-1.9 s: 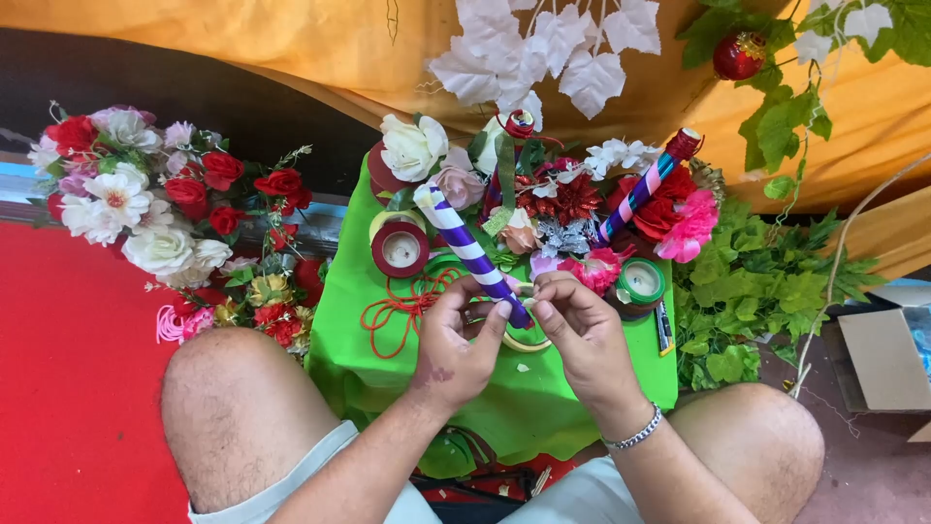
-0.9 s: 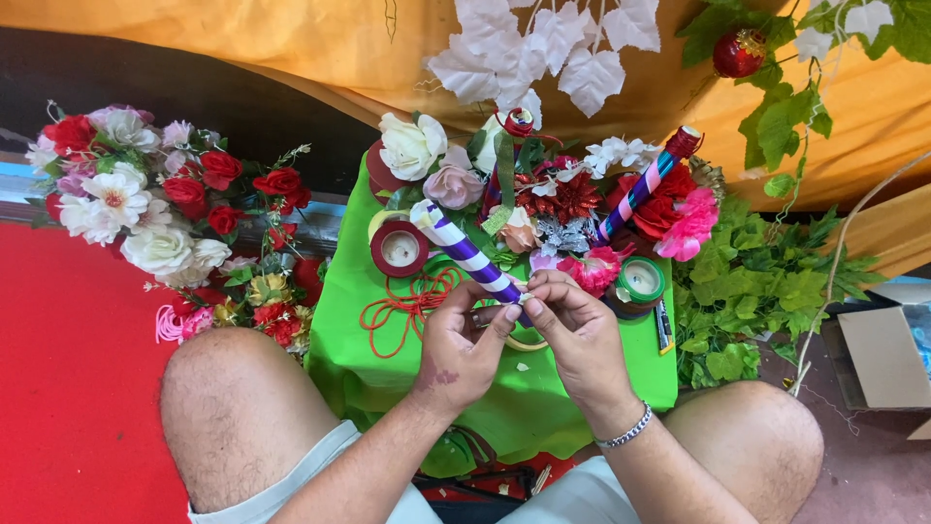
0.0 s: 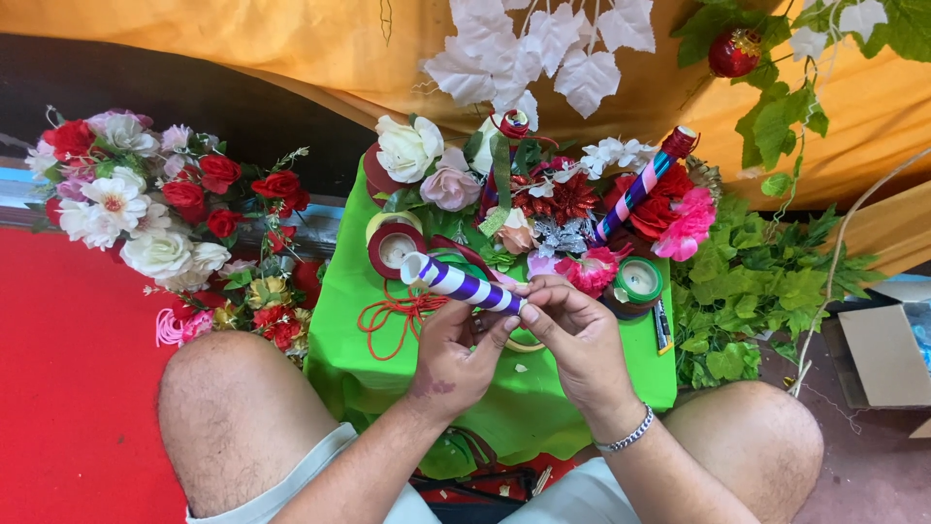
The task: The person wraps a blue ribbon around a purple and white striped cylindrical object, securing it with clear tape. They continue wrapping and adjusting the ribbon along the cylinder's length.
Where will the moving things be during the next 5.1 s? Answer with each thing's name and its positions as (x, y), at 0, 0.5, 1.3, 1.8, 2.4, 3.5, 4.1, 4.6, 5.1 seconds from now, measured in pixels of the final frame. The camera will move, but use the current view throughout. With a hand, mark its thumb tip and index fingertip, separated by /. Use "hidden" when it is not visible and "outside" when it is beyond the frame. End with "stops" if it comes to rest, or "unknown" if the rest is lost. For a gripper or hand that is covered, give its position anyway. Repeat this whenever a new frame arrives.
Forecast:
purple and white striped tube: (465, 288) (478, 276) (489, 270) (463, 262) (471, 257) (458, 292) (471, 289) (473, 292) (501, 301)
left hand: (513, 316)/(512, 291) (511, 317)/(516, 286) (513, 333)/(524, 295) (496, 310)/(501, 273) (506, 310)/(502, 263) (490, 310)/(490, 252) (488, 312)/(475, 255) (494, 321)/(480, 251) (492, 331)/(500, 265)
right hand: (523, 309)/(528, 306) (520, 315)/(531, 306) (517, 320)/(528, 318) (511, 325)/(508, 301) (504, 326)/(522, 307) (522, 323)/(535, 309) (519, 336)/(541, 310) (516, 331)/(518, 309) (504, 367)/(508, 359)

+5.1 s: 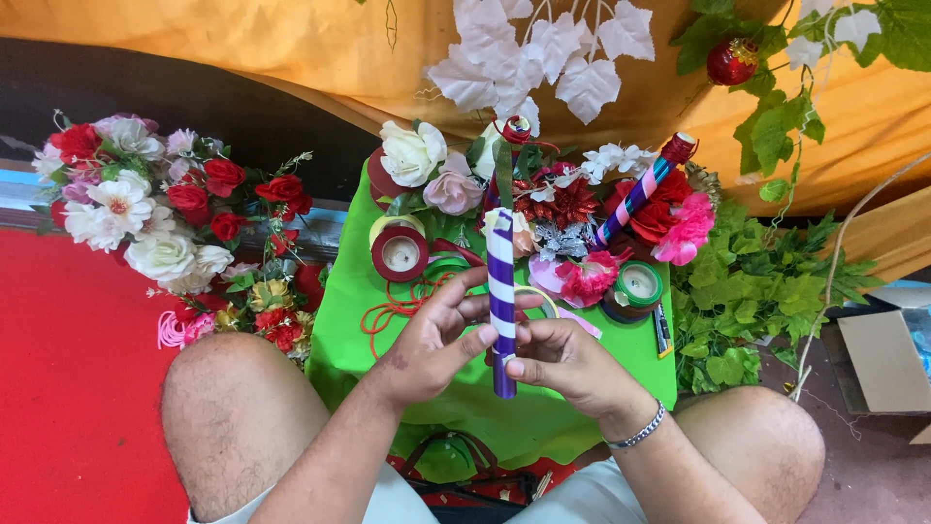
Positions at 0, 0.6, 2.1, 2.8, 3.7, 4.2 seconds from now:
purple and white striped tube: (502, 303) (486, 300) (386, 234) (390, 233) (449, 258) (477, 254)
shiny blue ribbon: (454, 287) (454, 287) (454, 287) (454, 287) (533, 230) (503, 292)
yellowish clear tape roll: (527, 319) (527, 319) (519, 313) (554, 330) stops
left hand: (493, 332)/(502, 267) (490, 313)/(482, 282) (384, 247)/(393, 228) (393, 246)/(395, 227) (439, 283)/(449, 239) (456, 295)/(461, 237)
right hand: (505, 368)/(509, 360) (521, 346)/(491, 328) (521, 344)/(521, 332) (524, 369)/(559, 353) (544, 277)/(539, 263) (515, 299)/(508, 290)

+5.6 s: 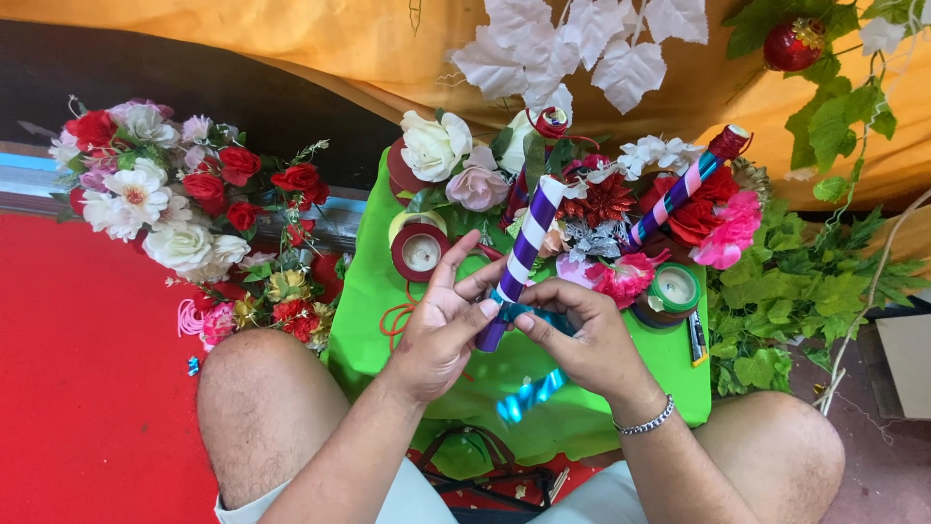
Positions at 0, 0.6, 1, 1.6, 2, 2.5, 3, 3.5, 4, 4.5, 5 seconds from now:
purple and white striped tube: (519, 263) (568, 255) (569, 256) (587, 330) (583, 354) (580, 310) (488, 292) (502, 326) (505, 301) (502, 297) (509, 301)
shiny blue ribbon: (550, 349) (548, 366) (519, 333) (518, 343) (519, 354) (527, 346) (549, 365) (543, 355) (522, 365) (533, 353) (526, 308)
left hand: (494, 304)/(476, 234) (517, 312)/(517, 278) (511, 307)/(515, 284) (515, 319)/(519, 298) (523, 339)/(524, 320) (517, 325)/(511, 295) (443, 273)/(421, 253) (473, 280)/(467, 245) (508, 307)/(500, 277) (497, 301)/(503, 280) (505, 306)/(511, 298)
right hand: (516, 315)/(514, 298) (525, 314)/(521, 298) (529, 307)/(539, 295) (539, 319)/(543, 315) (538, 352)/(537, 315) (545, 327)/(546, 291) (558, 361)/(551, 351) (532, 334)/(533, 308) (513, 320)/(524, 295) (549, 311)/(547, 313) (534, 311)/(535, 309)

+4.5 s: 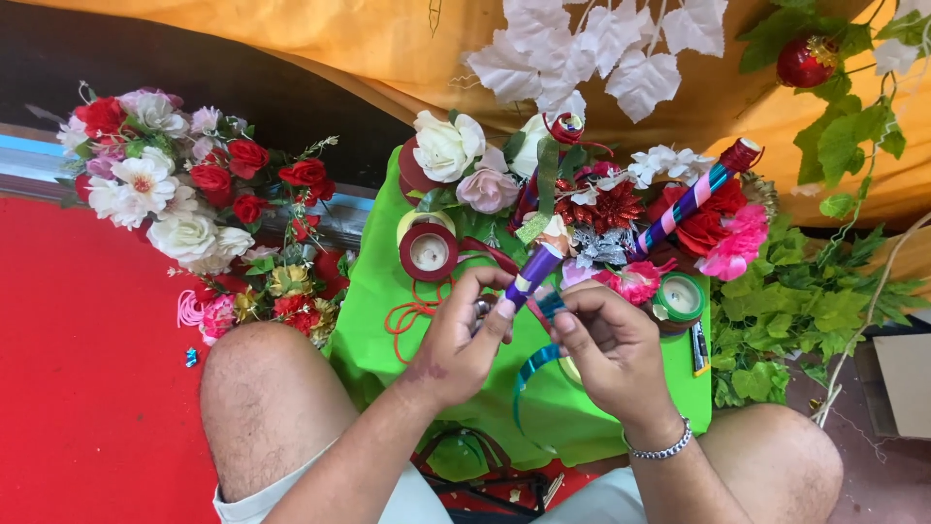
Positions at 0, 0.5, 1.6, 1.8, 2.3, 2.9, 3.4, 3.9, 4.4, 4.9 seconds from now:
purple and white striped tube: (512, 298) (518, 303) (525, 371) (524, 371) (519, 375) (523, 324) (522, 320) (526, 325) (524, 320) (525, 317)
shiny blue ribbon: (541, 355) (535, 311) (544, 318) (550, 336) (525, 285) (500, 275) (496, 272) (489, 266) (485, 270) (485, 273)
left hand: (507, 302)/(513, 282) (514, 308)/(519, 300) (559, 376)/(555, 360) (556, 382)/(530, 348) (554, 389)/(528, 349) (541, 325)/(530, 326) (538, 316)/(529, 315) (504, 299)/(507, 321) (511, 309)/(516, 324) (522, 311)/(528, 321)
right hand: (559, 314)/(556, 316) (542, 314)/(543, 312) (554, 343)/(554, 337) (557, 348)/(554, 339) (578, 353)/(558, 342) (563, 357)/(585, 283) (540, 330)/(561, 274) (549, 322)/(572, 281) (546, 318)/(568, 272) (547, 319)/(568, 272)

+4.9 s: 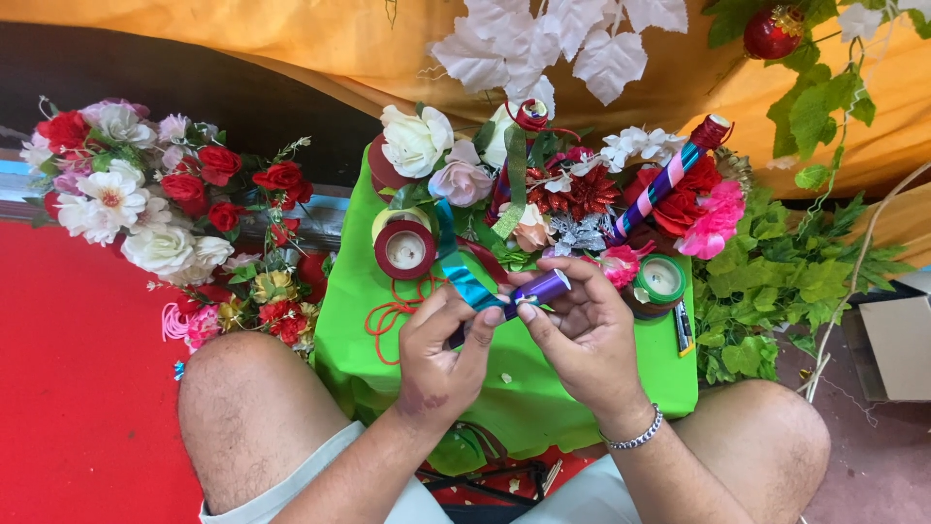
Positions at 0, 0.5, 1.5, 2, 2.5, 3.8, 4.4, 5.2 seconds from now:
shiny blue ribbon: (455, 268) (456, 247) (515, 364) (529, 356) (530, 330) (526, 345) (523, 342) (522, 314)
left hand: (494, 305)/(502, 314) (517, 331)/(515, 334) (507, 347)/(523, 355) (515, 348)/(524, 359) (516, 321)/(515, 341) (494, 323)/(510, 299) (497, 326)/(510, 304) (510, 327)/(514, 298)
right hand: (521, 310)/(540, 262) (529, 313)/(551, 263) (530, 312)/(553, 271) (537, 305)/(565, 261) (526, 318)/(552, 252) (547, 310)/(554, 287) (551, 315)/(545, 319) (553, 307)/(556, 321)

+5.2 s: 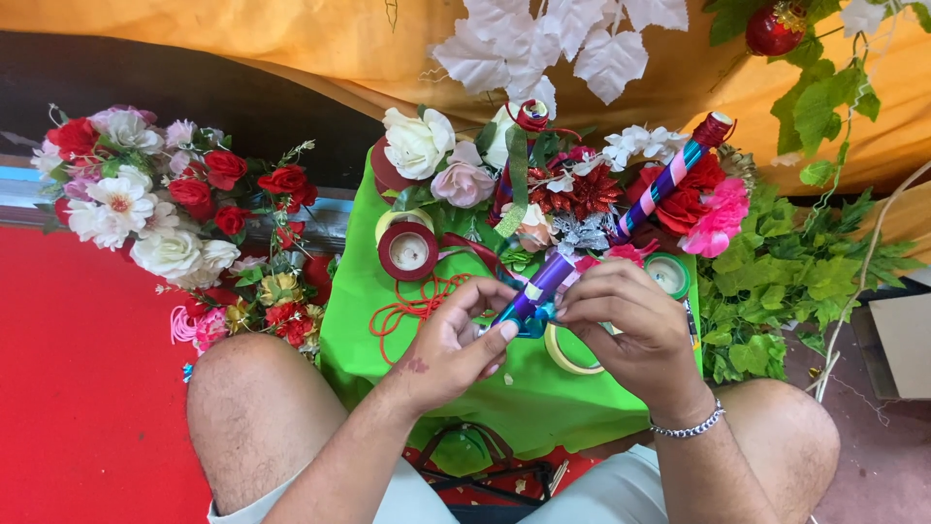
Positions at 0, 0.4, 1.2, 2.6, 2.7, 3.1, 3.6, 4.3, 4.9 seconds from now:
shiny blue ribbon: (524, 313) (514, 294) (498, 275) (433, 300) (432, 303) (436, 297) (458, 276) (441, 244) (402, 300)
left hand: (512, 326)/(516, 297) (510, 324)/(516, 300) (512, 344)/(515, 320) (513, 345)/(519, 315) (512, 343)/(517, 315) (513, 342)/(519, 309) (513, 326)/(521, 304) (502, 321)/(502, 296) (483, 328)/(463, 329)
right hand: (555, 306)/(558, 320) (559, 303)/(564, 322) (559, 300)/(556, 304) (548, 307)/(565, 270) (548, 308)/(566, 267) (546, 308)/(564, 264) (550, 306)/(571, 264) (555, 306)/(582, 265) (555, 321)/(579, 264)

